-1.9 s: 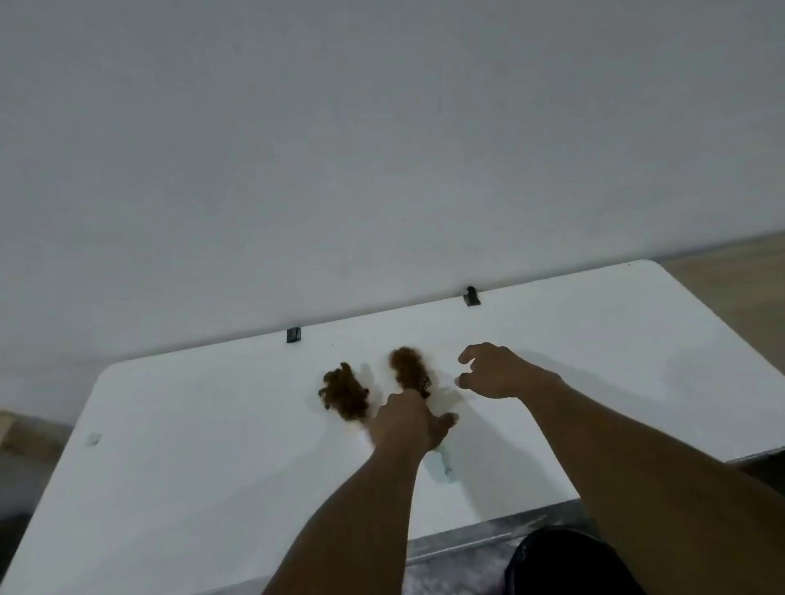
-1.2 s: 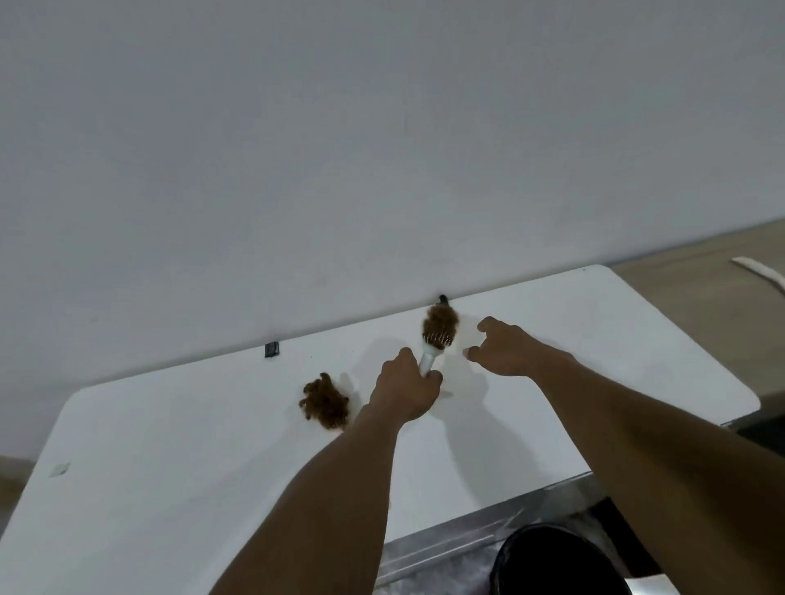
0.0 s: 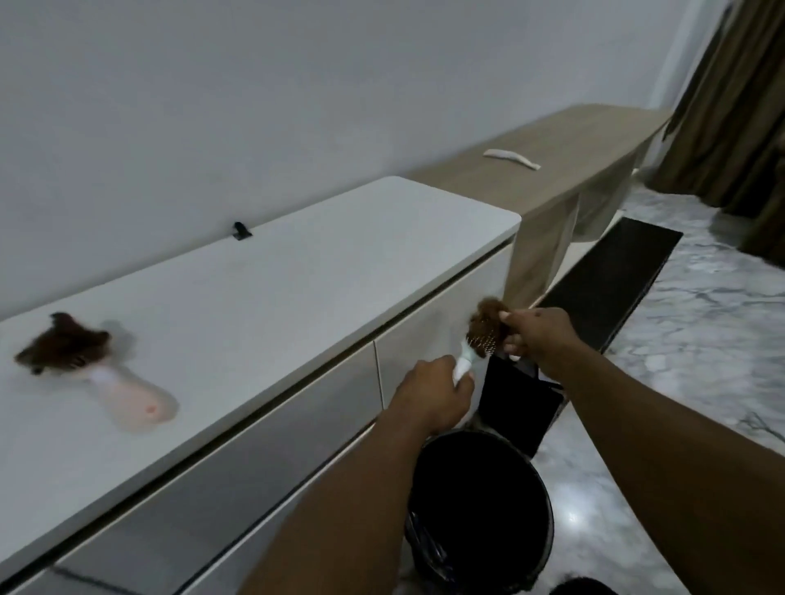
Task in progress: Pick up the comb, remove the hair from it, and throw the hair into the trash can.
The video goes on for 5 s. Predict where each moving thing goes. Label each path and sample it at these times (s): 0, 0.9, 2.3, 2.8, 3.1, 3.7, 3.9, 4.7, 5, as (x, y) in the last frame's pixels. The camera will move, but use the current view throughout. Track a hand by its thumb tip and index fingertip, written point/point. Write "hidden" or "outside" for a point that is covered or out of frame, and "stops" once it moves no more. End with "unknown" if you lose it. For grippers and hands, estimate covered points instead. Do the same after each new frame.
pale blue hairbrush: (467, 356) (464, 512) (449, 491) (451, 488) (450, 489) (451, 485) stops
rounded brown hair clump: (487, 324) (494, 479) (469, 467) (476, 467) (480, 467) (474, 474) (475, 468) (475, 474) (477, 474)
left hand: (470, 371)/(453, 380) (464, 527)/(448, 537) (455, 496)/(442, 511) (456, 491)/(447, 510) (455, 492)/(445, 510) (456, 488)/(446, 505) (454, 491)/(446, 504) (450, 485)/(440, 502) (451, 485)/(441, 499)
right hand: (501, 319)/(503, 325) (514, 475)/(518, 486) (482, 467)/(487, 467) (487, 469)/(483, 468) (477, 472)/(487, 456) (487, 473)/(488, 460) (464, 478)/(470, 452) (494, 478)/(486, 468) (492, 463)/(498, 452)

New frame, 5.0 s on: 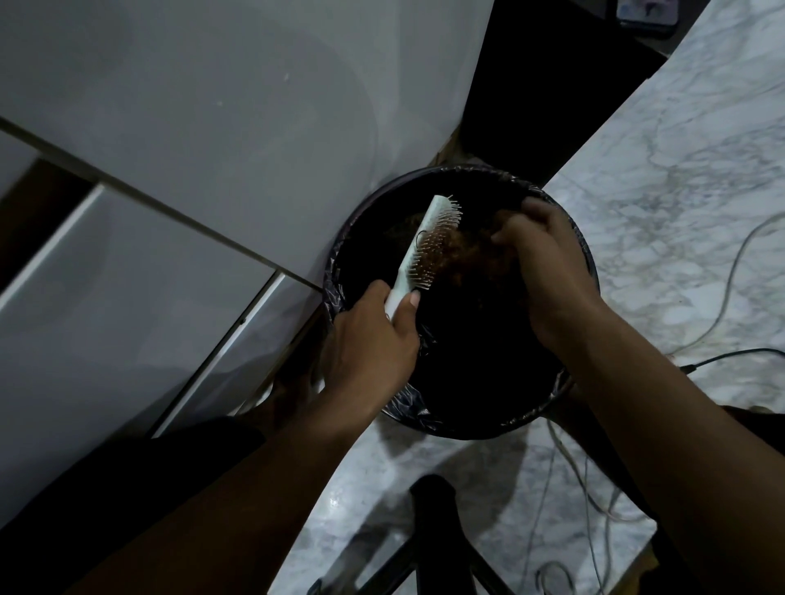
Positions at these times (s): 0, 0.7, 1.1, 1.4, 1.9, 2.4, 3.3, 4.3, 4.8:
pale blue hairbrush: (404, 282) (414, 286) (404, 280) (413, 282) (406, 280) (413, 281) (399, 278) (423, 279) (419, 276)
rounded brown hair clump: (464, 255) (452, 251) (454, 247) (459, 247) (461, 242) (471, 253) (473, 245) (478, 256) (480, 262)
left hand: (411, 287)/(390, 318) (422, 291)/(403, 321) (413, 286)/(393, 319) (424, 290)/(407, 315) (415, 285)/(399, 314) (421, 287)/(403, 319) (407, 279)/(389, 315) (426, 288)/(404, 306) (424, 287)/(404, 306)
right hand: (499, 233)/(509, 203) (463, 241)/(465, 243) (465, 244)/(470, 222) (440, 258)/(451, 244) (447, 249)/(457, 221) (477, 237)/(479, 236) (482, 234)/(474, 242) (471, 229)/(475, 228) (469, 237)/(463, 256)

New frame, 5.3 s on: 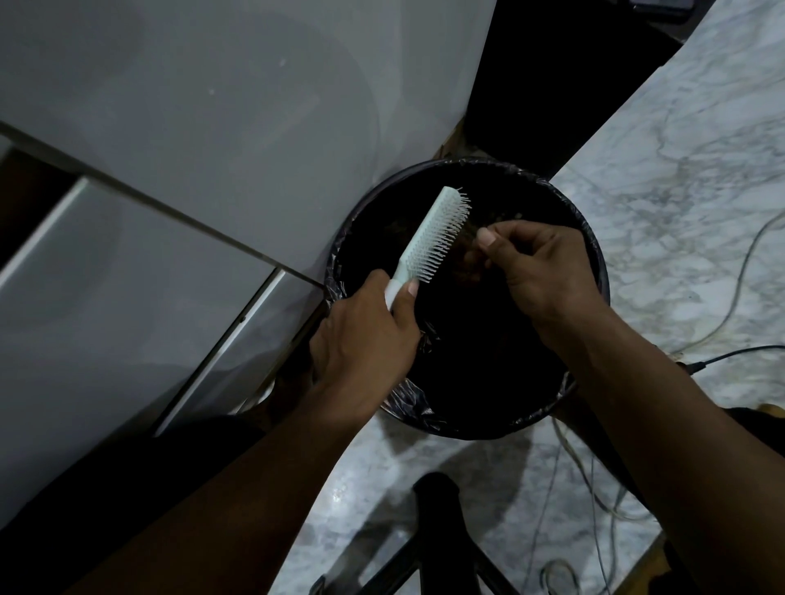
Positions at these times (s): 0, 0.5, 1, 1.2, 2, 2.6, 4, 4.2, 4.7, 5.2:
pale blue hairbrush: (405, 271) (386, 263) (424, 268) (425, 266) (386, 258) (407, 258) (436, 282) (436, 278) (440, 297) (428, 291)
left hand: (412, 277)/(390, 305) (395, 268)/(378, 297) (429, 276)/(403, 290) (432, 276)/(407, 291) (395, 264)/(376, 292) (414, 266)/(390, 292) (442, 287)/(418, 326) (443, 281)/(417, 325) (449, 292)/(421, 338) (435, 296)/(430, 330)
right hand: (479, 231)/(472, 244) (498, 222)/(487, 236) (484, 246)/(474, 218) (494, 231)/(469, 240) (501, 230)/(489, 259) (455, 284)/(478, 282) (484, 227)/(488, 251) (501, 223)/(495, 247) (464, 239)/(485, 234) (459, 250)/(478, 233)

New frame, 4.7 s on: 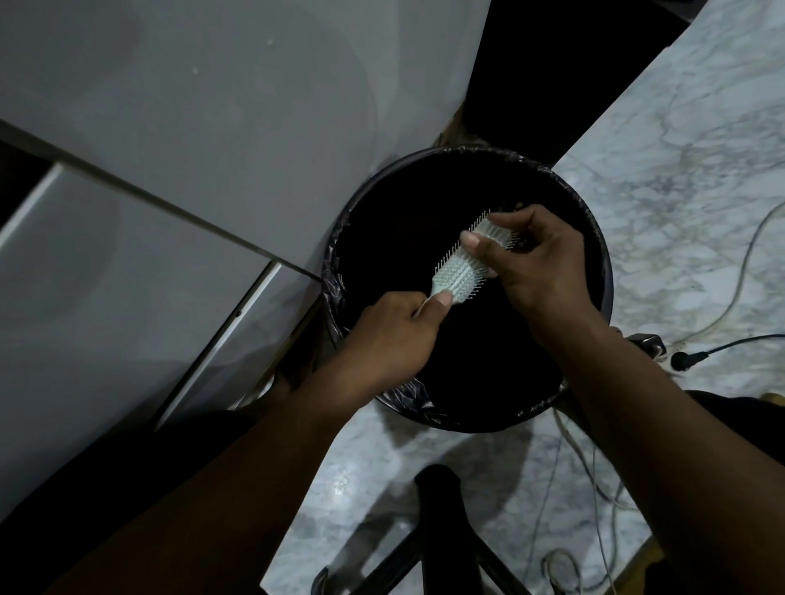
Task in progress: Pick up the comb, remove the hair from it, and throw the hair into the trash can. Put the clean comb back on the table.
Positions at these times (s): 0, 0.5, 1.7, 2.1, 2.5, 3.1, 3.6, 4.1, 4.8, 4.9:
pale blue hairbrush: (440, 290) (428, 284) (434, 304) (418, 290) (413, 274) hidden hidden hidden hidden hidden
left hand: (449, 284)/(421, 332) (435, 288)/(430, 323) (442, 326)/(438, 335) (430, 309)/(422, 321) (427, 289)/(418, 314) unknown
right hand: (465, 229)/(485, 224) (459, 240)/(479, 223) (519, 222)/(517, 208) (477, 245)/(488, 256) (512, 236)/(528, 238) unknown

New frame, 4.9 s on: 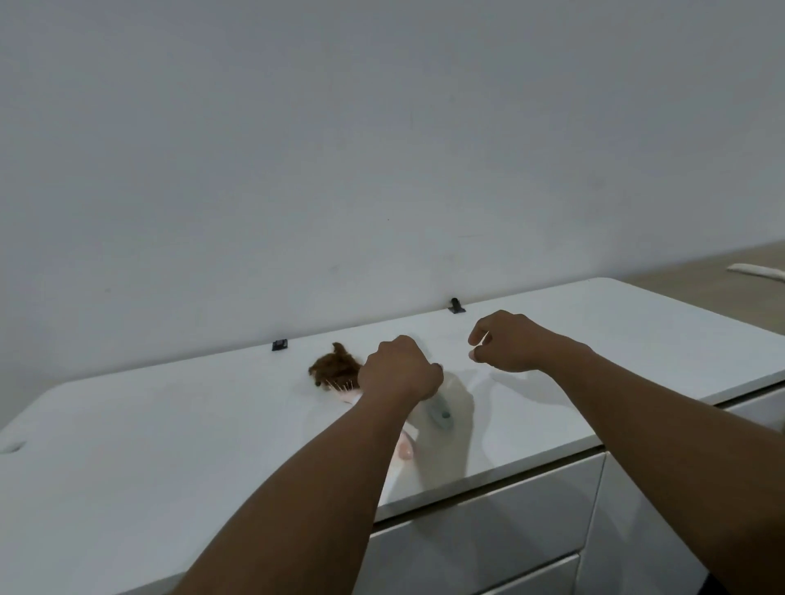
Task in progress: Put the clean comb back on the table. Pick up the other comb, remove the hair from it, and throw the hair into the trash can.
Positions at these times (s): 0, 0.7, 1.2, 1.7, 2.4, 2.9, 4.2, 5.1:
pale pink hairbrush: (357, 399) (350, 405) (448, 328) (753, 552) outside outside outside outside
ragged brown hair clump: (335, 368) (340, 359) (450, 270) (776, 472) outside outside outside outside
left hand: (431, 364)/(412, 359) (367, 404)/(348, 406) (465, 347)/(436, 345) outside outside outside outside outside
right hand: (471, 352)/(471, 342) (419, 373)/(416, 367) (519, 317)/(512, 315) outside outside outside outside outside

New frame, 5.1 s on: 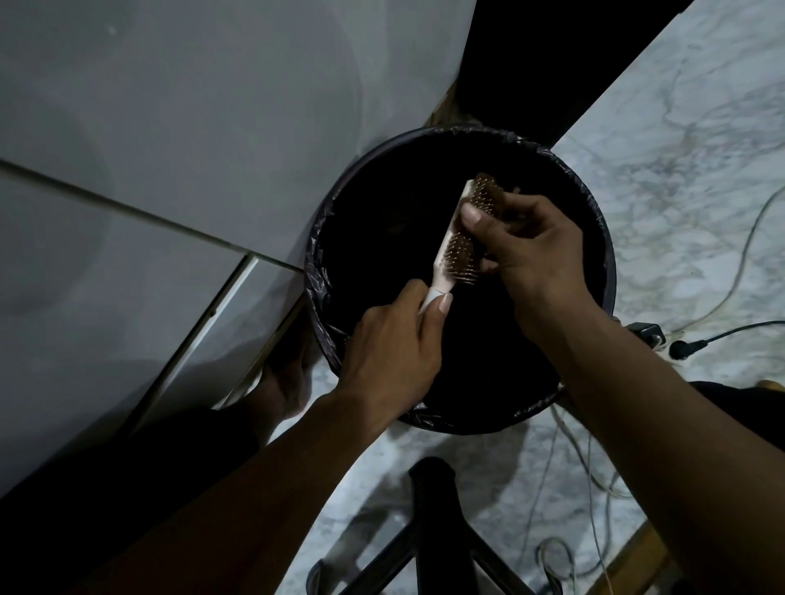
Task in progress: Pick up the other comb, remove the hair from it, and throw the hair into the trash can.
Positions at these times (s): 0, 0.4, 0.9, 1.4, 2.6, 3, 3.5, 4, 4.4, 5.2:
pale pink hairbrush: (440, 285) (446, 285) (421, 271) (440, 290) (427, 284) (424, 286) (428, 287) (408, 277) (417, 274) (403, 272)
ragged brown hair clump: (473, 227) (480, 227) (453, 216) (464, 235) (464, 234) (465, 233) (474, 233) (482, 222) hidden hidden
left hand: (445, 294)/(427, 317) (450, 297)/(430, 321) (428, 281)/(414, 309) (447, 299)/(430, 324) (439, 291)/(414, 305) (436, 293)/(413, 299) (437, 291)/(413, 305) (417, 283)/(395, 299) (427, 280)/(408, 303) (411, 274)/(396, 298)
right hand: (467, 213)/(485, 203) (505, 196)/(503, 208) (502, 200)/(514, 202) (478, 215)/(479, 221) (490, 217)/(486, 234) (431, 231)/(462, 203) (483, 218)/(479, 224) (482, 253)/(477, 230) (468, 226)/(465, 214) (464, 233)/(472, 254)

